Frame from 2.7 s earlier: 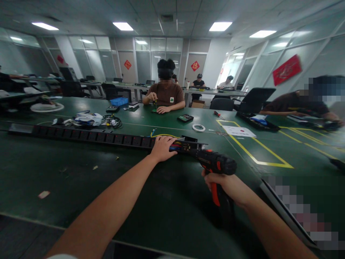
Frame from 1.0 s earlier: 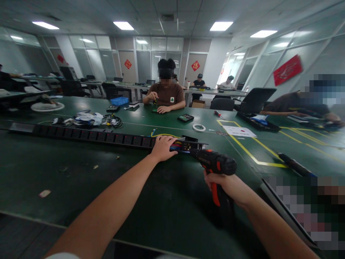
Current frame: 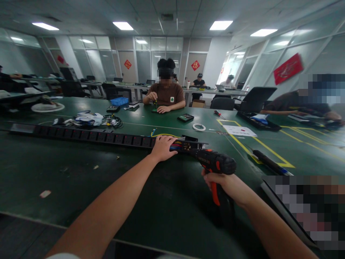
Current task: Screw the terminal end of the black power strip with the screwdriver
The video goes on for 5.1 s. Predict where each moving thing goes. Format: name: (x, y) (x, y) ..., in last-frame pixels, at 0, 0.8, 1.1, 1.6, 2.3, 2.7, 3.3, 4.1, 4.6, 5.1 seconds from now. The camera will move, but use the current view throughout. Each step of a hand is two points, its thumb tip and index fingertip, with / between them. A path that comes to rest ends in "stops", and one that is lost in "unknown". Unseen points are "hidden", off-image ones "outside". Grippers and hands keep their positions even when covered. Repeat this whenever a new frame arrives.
right hand: (204, 177)/(202, 176) (202, 173)/(206, 177) (202, 172)/(207, 177) (203, 174)/(209, 179) stops

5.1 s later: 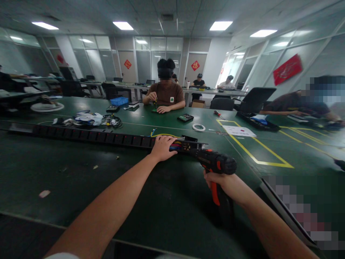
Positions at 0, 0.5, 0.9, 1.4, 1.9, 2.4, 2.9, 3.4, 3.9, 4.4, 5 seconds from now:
right hand: (204, 177)/(207, 181) (204, 177)/(207, 181) (205, 177)/(206, 180) (205, 177)/(209, 182) (205, 177)/(210, 183) (204, 176)/(202, 175) (205, 178)/(203, 177) (205, 178)/(206, 180) (205, 178)/(207, 180) (205, 178)/(208, 182) (204, 177)/(202, 176)

